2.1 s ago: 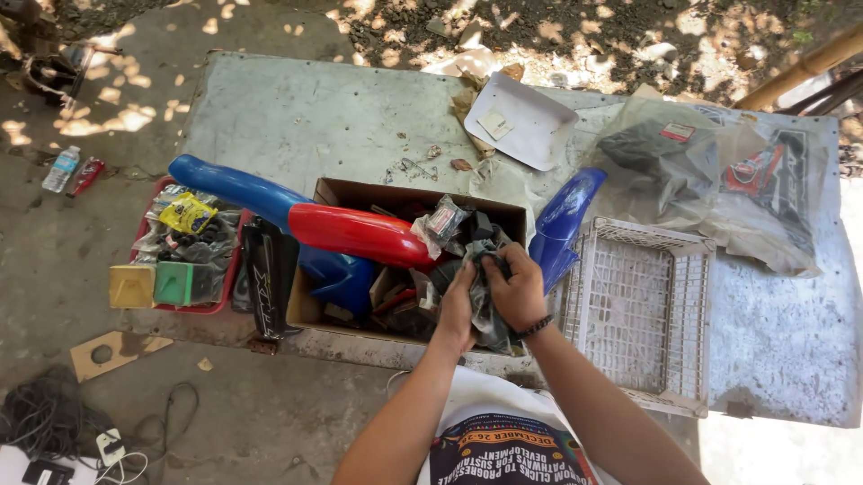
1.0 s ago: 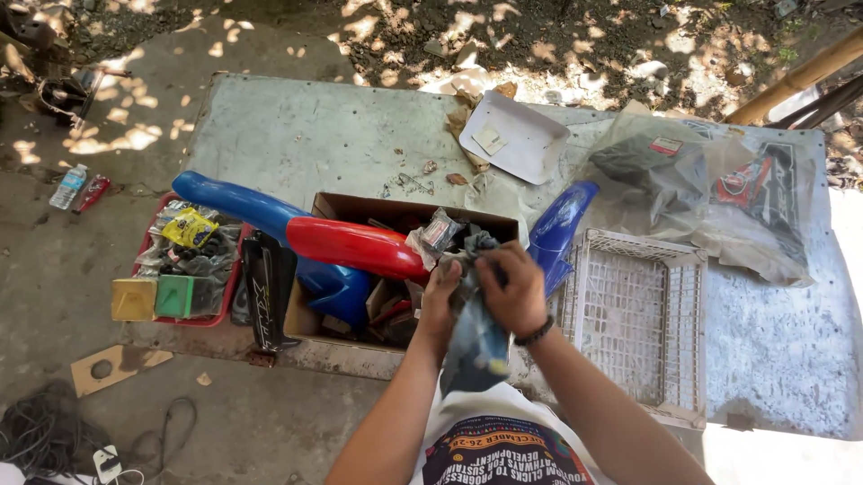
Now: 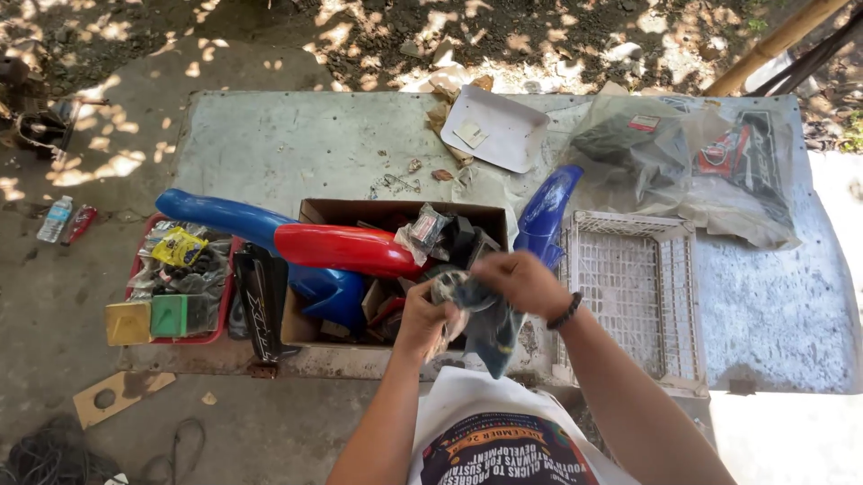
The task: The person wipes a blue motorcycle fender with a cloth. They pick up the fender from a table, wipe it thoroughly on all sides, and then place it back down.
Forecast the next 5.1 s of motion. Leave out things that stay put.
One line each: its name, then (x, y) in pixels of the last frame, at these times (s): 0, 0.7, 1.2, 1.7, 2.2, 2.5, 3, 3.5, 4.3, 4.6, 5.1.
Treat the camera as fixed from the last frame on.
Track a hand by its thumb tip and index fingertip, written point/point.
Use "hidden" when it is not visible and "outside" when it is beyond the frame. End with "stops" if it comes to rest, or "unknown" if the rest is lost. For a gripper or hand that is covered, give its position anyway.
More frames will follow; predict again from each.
blue-gray cloth: (491, 321) (456, 277) (443, 292) (464, 299) (494, 302) (520, 325) (512, 344) (514, 336) (554, 267) (487, 310) (469, 318)
gray part in clear plastic packet: (449, 291) (428, 273) (418, 286) (439, 258) (423, 242) stops
small teal part in plastic packet: hidden hidden hidden hidden hidden (557, 314) (557, 314) (556, 315) (493, 298) (464, 285) (461, 293)
left hand: (464, 311)/(465, 292) (394, 249)/(423, 251) (382, 265)/(396, 280) (427, 261)/(405, 254) (532, 305)/(529, 299) (582, 314)/(570, 314) (570, 308)/(559, 306) (579, 302)/(567, 298) (498, 278)/(502, 273) (456, 270)/(473, 269) (439, 274)/(460, 266)
right hand: (473, 270)/(476, 285) (451, 290)/(470, 291) (434, 322)/(426, 309) (475, 262)/(476, 255) (554, 283)/(558, 295) (619, 313)/(620, 316) (558, 310)/(565, 322) (557, 319)/(562, 325) (565, 261)/(570, 227) (479, 314)/(477, 292) (470, 320)/(459, 321)

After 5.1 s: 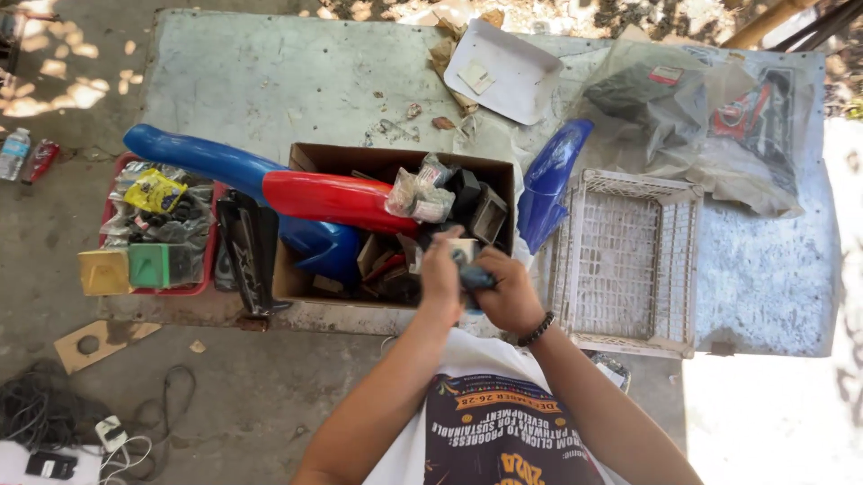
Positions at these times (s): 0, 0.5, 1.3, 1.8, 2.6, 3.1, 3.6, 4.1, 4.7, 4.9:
blue-gray cloth: (473, 279) (487, 267) (529, 262) (506, 279) (504, 286) (486, 291) (465, 296) stops
small teal part in plastic packet: (461, 252) (455, 244) (492, 259) (484, 263) (477, 261) (470, 264) (451, 273) (453, 263) (451, 252) (452, 251)
left hand: (443, 233)/(463, 225) (452, 232)/(474, 242) (480, 239)/(504, 238) (483, 271)/(490, 254) (470, 265)/(477, 271) (456, 270)/(458, 264) (443, 277)/(442, 274) (442, 276)/(442, 270) (444, 267)/(437, 260) (451, 268)/(440, 257)
right hand: (473, 280)/(463, 281) (466, 281)/(481, 227) (515, 244)/(516, 248) (481, 276)/(487, 272) (486, 275)/(494, 278) (466, 271)/(475, 285) (448, 273)/(457, 290) (449, 264)/(454, 286) (456, 257)/(458, 280) (464, 259)/(461, 278)

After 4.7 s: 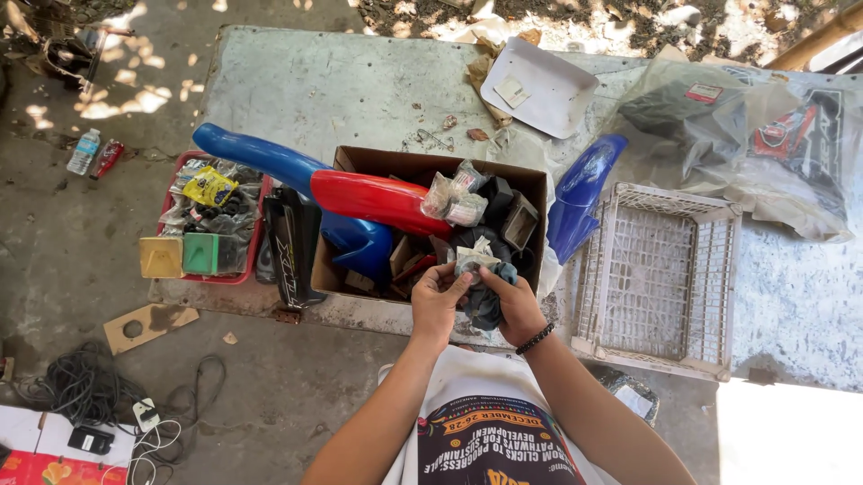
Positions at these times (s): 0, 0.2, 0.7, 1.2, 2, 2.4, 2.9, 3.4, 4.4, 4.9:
blue-gray cloth: (485, 298) (486, 298) (485, 304) (490, 296) (491, 296) (497, 289) (500, 290) (497, 295) (527, 294) (530, 291)
small teal part in plastic packet: (473, 260) (475, 259) (474, 264) (478, 267) (474, 262) (474, 260) (478, 257) (489, 256) (510, 267) (504, 219)
left hand: (467, 273)/(460, 267) (473, 274)/(463, 263) (480, 282)/(464, 268) (486, 292)/(470, 276) (464, 271)/(470, 267) (462, 272)/(465, 284) (463, 265)/(465, 271) (489, 271)/(475, 257) (503, 275)/(496, 270) (508, 272)/(497, 261)
right hand: (479, 263)/(481, 285) (487, 265)/(484, 283) (478, 265)/(478, 287) (474, 274)/(482, 286) (480, 267)/(484, 277) (475, 269)/(479, 271) (475, 272)/(482, 267) (504, 263)/(498, 276) (519, 265)/(521, 276) (522, 265)/(519, 263)

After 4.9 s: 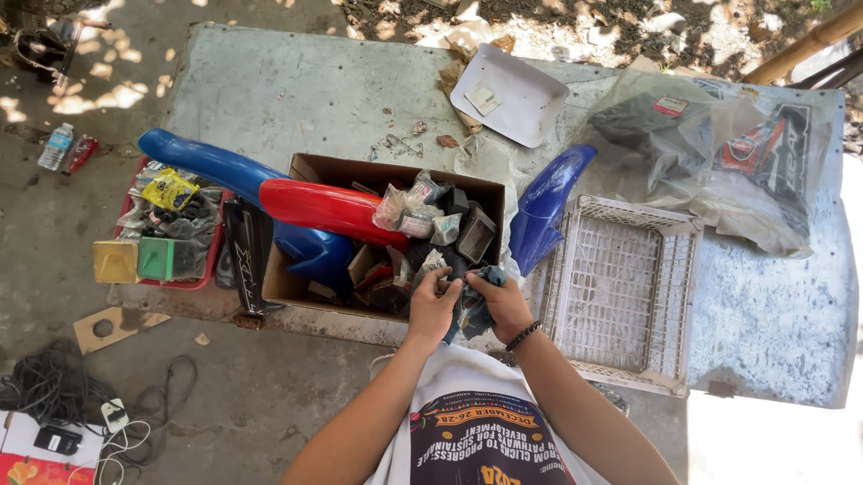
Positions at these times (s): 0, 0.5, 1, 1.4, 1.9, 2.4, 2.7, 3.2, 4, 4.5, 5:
blue-gray cloth: (476, 303) (484, 290) (496, 275) (495, 274) (498, 268) (520, 280) (506, 278) (519, 276) (565, 261) (541, 230) (526, 221)
left hand: (458, 283)/(450, 271) (489, 299)/(479, 294) (449, 287)/(453, 287) (443, 288)/(452, 274) (443, 291)/(451, 284) (454, 294)/(465, 291) (461, 298)/(468, 294) (464, 306)/(467, 301) (537, 248)/(540, 239) (523, 226)/(528, 211) (505, 234)/(501, 214)
right hand: (468, 277)/(468, 274) (486, 269)/(486, 259) (530, 248)/(516, 249) (544, 261)/(533, 242) (590, 251)/(550, 244) (567, 261)/(540, 262) (544, 256)/(523, 258) (548, 248)/(525, 244) (578, 251)/(566, 244) (555, 228)/(544, 231) (533, 217)/(534, 223)

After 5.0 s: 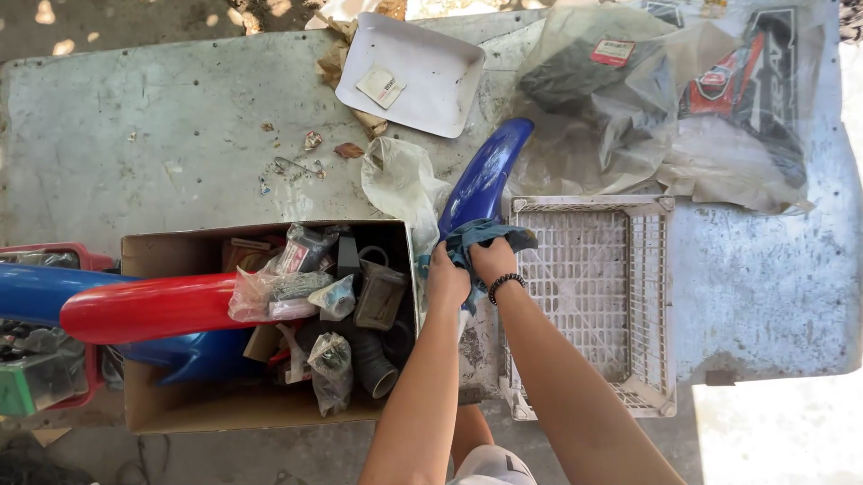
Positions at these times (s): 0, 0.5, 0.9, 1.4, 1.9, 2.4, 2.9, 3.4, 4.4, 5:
dark blue motorcycle fender: (475, 202) (480, 216) (475, 234) (478, 243) (486, 226) (500, 268) (428, 265) (410, 264) (474, 343) (350, 340)
blue-gray cloth: (473, 252) (475, 268) (475, 275) (482, 278) (500, 293) (519, 383) (428, 426) (412, 436) outside outside
left hand: (449, 272)/(442, 243) (445, 286)/(436, 261) (450, 298)/(437, 274) (452, 298)/(436, 276) (460, 325)/(440, 286) (485, 418)/(448, 312) (328, 296)/(391, 257) (283, 318)/(350, 273) (430, 476)/(457, 377) outside/(264, 421)
right hand: (479, 248)/(483, 254) (452, 233)/(496, 246) (451, 259)/(492, 271) (460, 240)/(502, 228) (495, 231)/(509, 259) (538, 244)/(537, 283) (465, 321)/(486, 350) (445, 343)/(467, 368) (520, 464)/(533, 459) (413, 446)/(437, 456)

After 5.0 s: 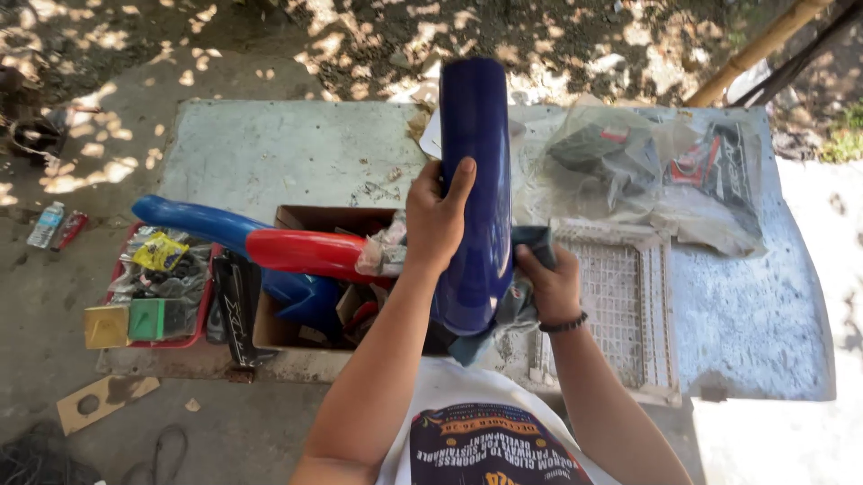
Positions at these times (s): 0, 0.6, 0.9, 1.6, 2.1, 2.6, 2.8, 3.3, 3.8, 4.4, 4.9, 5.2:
dark blue motorcycle fender: (476, 202) (466, 202) (476, 204) (494, 204) (492, 204) (487, 210) (477, 237) (477, 211) (461, 189) (468, 208) (465, 215) (461, 187)
blue-gray cloth: (518, 290) (489, 199) (486, 248) (502, 234) (491, 251) (492, 253) (531, 235) (507, 232) (478, 218) (490, 233) (494, 263) (473, 228)
left hand: (471, 158)/(469, 182) (430, 169)/(482, 168) (440, 177)/(489, 174) (456, 189)/(487, 199) (451, 193)/(488, 190) (454, 197)/(488, 201) (446, 187)/(488, 192) (435, 196)/(465, 188) (431, 189)/(461, 190) (427, 183)/(463, 177) (435, 212)/(473, 210) (440, 220)/(478, 233)
right hand: (509, 249)/(519, 262) (451, 256)/(471, 244) (454, 298)/(470, 288) (467, 278)/(467, 265) (462, 286)/(471, 280) (460, 297)/(468, 287) (501, 277)/(502, 277) (473, 261)/(483, 240) (451, 260)/(454, 251) (445, 269)/(483, 218) (460, 300)/(477, 292) (444, 271)/(456, 265)

